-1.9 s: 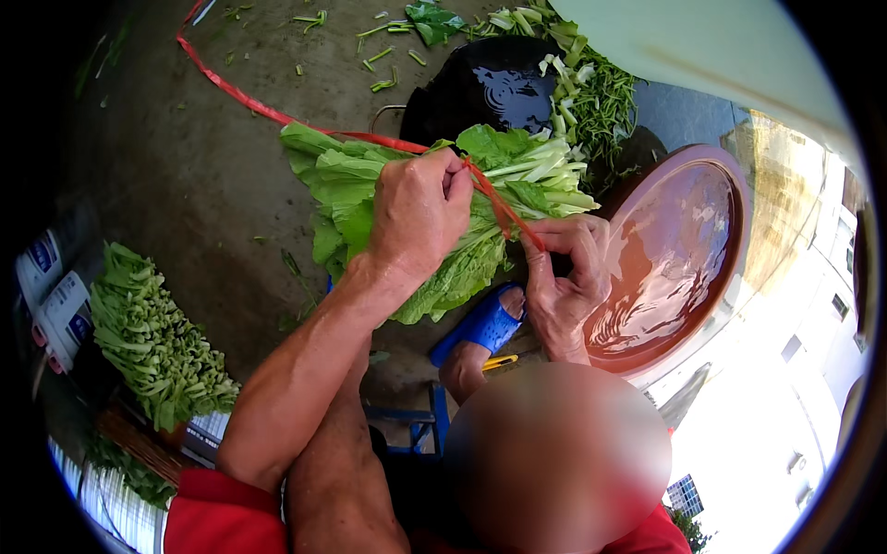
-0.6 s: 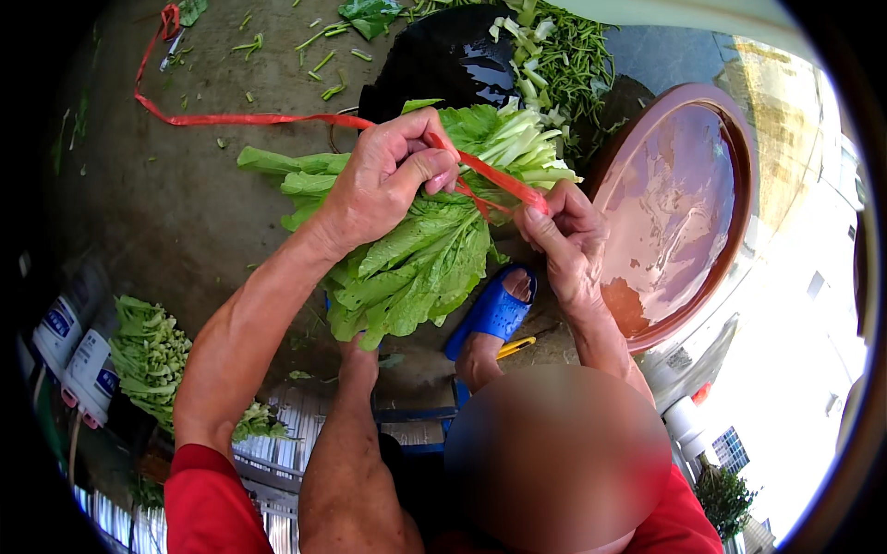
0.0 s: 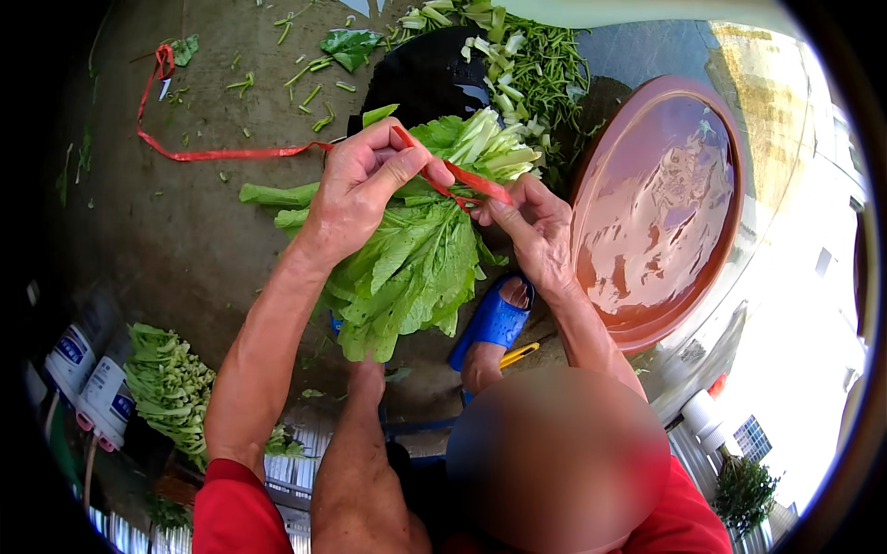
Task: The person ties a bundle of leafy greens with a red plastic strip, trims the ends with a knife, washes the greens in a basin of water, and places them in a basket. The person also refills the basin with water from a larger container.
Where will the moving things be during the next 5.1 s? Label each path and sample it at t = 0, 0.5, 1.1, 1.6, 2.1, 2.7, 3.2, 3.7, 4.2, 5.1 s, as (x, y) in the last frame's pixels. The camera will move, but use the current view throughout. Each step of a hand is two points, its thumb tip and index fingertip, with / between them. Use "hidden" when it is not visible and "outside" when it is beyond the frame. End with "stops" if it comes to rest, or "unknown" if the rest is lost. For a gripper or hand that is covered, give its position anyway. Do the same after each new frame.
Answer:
long red plastic strip: (294, 150) (303, 145) (322, 126) (305, 137) (288, 140) (290, 124) (278, 127) (290, 124) (292, 125) (285, 129)
left hand: (419, 153)/(426, 163) (435, 207)/(454, 188) (454, 207)/(458, 202) (435, 199)/(431, 201) (421, 201)/(425, 200) (441, 184)/(441, 179) (428, 195)/(432, 189) (434, 192)/(437, 187) (423, 193)/(422, 185) (426, 188)/(428, 191)
right hand: (492, 200)/(501, 215) (483, 202)/(491, 215) (458, 187)/(478, 198) (474, 198)/(482, 212) (503, 183)/(510, 200) (502, 233)/(503, 231) (429, 178)/(439, 155) (479, 201)/(485, 201) (453, 232)/(460, 229) (451, 177)/(440, 172)

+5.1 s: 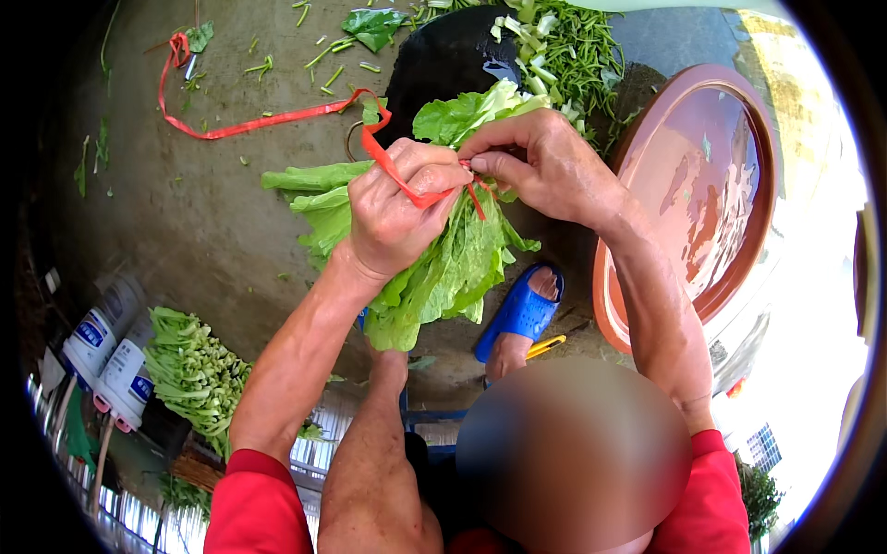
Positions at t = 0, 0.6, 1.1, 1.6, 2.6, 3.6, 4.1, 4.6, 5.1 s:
bundle of leafy greens: (443, 235) (443, 235) (443, 235) (443, 235) (443, 235) (443, 235) (443, 235) (443, 235) (428, 191)
long red plastic strip: (305, 114) (295, 119) (294, 109) (359, 118) (290, 104) (270, 117) (261, 116) (230, 95) (230, 95)
yellow-handled knife: (547, 345) (547, 345) (547, 345) (541, 341) (517, 260) (507, 208) (645, 222) (561, 298) (566, 263)
left hand: (455, 174)/(457, 178) (444, 188)/(446, 186) (419, 198)/(414, 184) (399, 188)/(408, 160) (442, 167)/(431, 173) (477, 184)/(475, 192) (452, 168)/(449, 177) (249, 144)/(221, 80) (462, 185)/(442, 94)
right hand: (481, 163)/(470, 158) (495, 166)/(499, 162) (491, 177)/(501, 169) (538, 341)/(545, 359) (517, 284)/(511, 229) (500, 211)/(484, 167) (652, 194)/(647, 160) (555, 305)/(554, 270) (557, 287)/(565, 247)

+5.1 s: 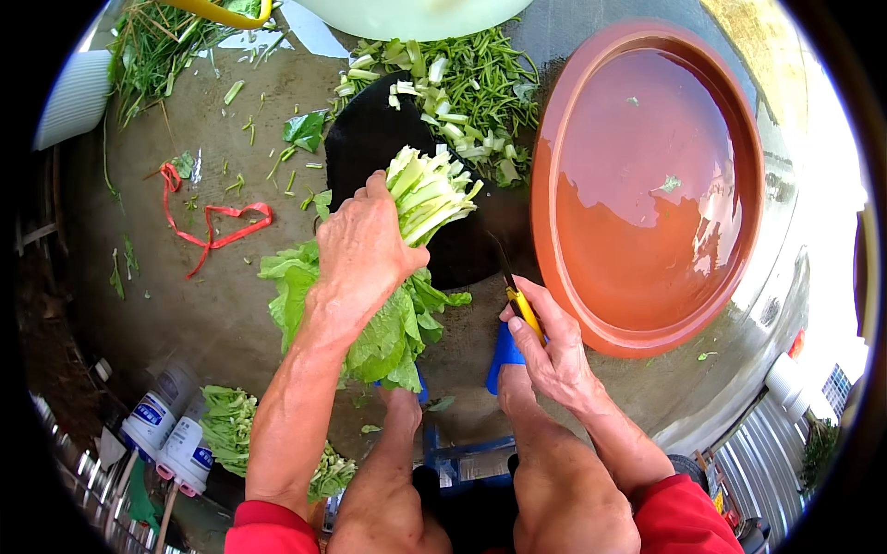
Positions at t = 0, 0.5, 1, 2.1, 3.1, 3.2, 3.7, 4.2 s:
bundle of leafy greens: (381, 263) (337, 252) (331, 255) (353, 244) (332, 247) (332, 247) (331, 243) hidden
yellow-handled knife: (516, 295) (454, 251) (442, 238) (467, 237) hidden hidden (480, 257) (442, 236)
left hand: (411, 249)/(372, 175) (405, 243)/(366, 180) (402, 238)/(373, 195) (402, 228)/(375, 193) (401, 234)/(375, 198) (400, 229)/(374, 195) (395, 232)/(364, 183) unknown
right hand: (514, 319)/(515, 279) (464, 275)/(465, 238) (452, 258)/(450, 228) (474, 265)/(475, 251) (436, 226)/(441, 218) (427, 217)/(431, 211) (473, 275)/(480, 258) (439, 258)/(447, 250)

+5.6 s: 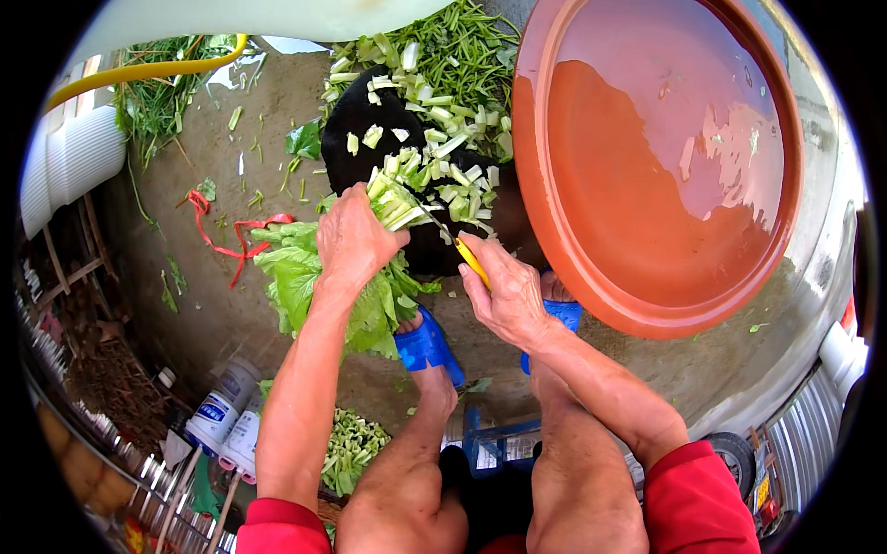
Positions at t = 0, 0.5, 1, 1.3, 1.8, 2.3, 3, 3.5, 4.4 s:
bundle of leafy greens: (340, 259) (350, 254) (349, 257) (346, 256) (350, 255) (345, 264) (344, 268) (344, 290) (606, 459)
yellow-handled knife: (460, 247) (426, 207) (423, 213) (409, 200) (445, 209) (442, 208) (423, 199) (443, 207) hidden
left hand: (399, 235)/(368, 204) (385, 223)/(376, 189) (384, 220)/(381, 191) (380, 217)/(375, 188) (391, 219)/(376, 190) (408, 229)/(374, 199) (406, 241)/(378, 207) (371, 284)/(322, 248) unknown
right hand: (467, 267)/(467, 233) (433, 224)/(432, 198) (425, 234)/(423, 206) (414, 222)/(411, 197) (447, 226)/(446, 207) (451, 222)/(452, 214) (433, 213)/(436, 206) (452, 246)/(448, 206) (596, 497)/(723, 208)

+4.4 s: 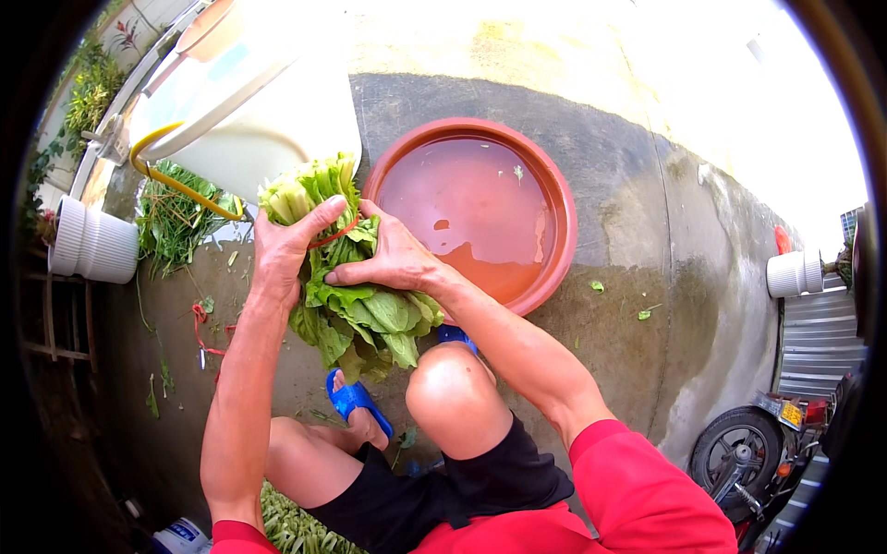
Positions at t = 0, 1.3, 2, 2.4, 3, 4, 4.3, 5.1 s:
bundle of leafy greens: (344, 270) (474, 246) (476, 129) (126, 425) outside outside outside outside
left hand: (341, 205)/(321, 179) (476, 231)/(472, 240) (469, 194)/(446, 143) (149, 331)/(126, 299) unknown
right hand: (339, 275)/(354, 204) (476, 260)/(491, 250) (480, 208)/(488, 146) (252, 255)/(271, 142) (160, 492)/(137, 437) outside outside outside

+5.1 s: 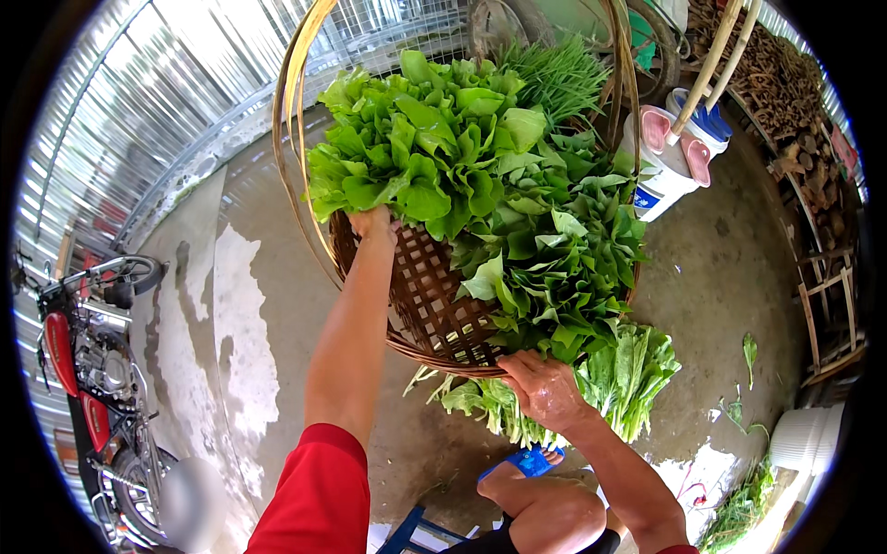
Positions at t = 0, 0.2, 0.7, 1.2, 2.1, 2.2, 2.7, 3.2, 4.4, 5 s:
small green leaf scrap: hidden hidden hidden hidden (439, 452) (504, 461) hidden outside outside outside
left hand: (383, 187)/(380, 189) (388, 177)/(374, 175) (380, 196)/(366, 194) (442, 372)/(460, 357) (479, 429)/(478, 425) (550, 435)/(549, 422) unknown
right hand: (511, 380)/(508, 366) (517, 385)/(517, 373) (514, 381)/(508, 364) (573, 466)/(568, 451) outside outside unknown

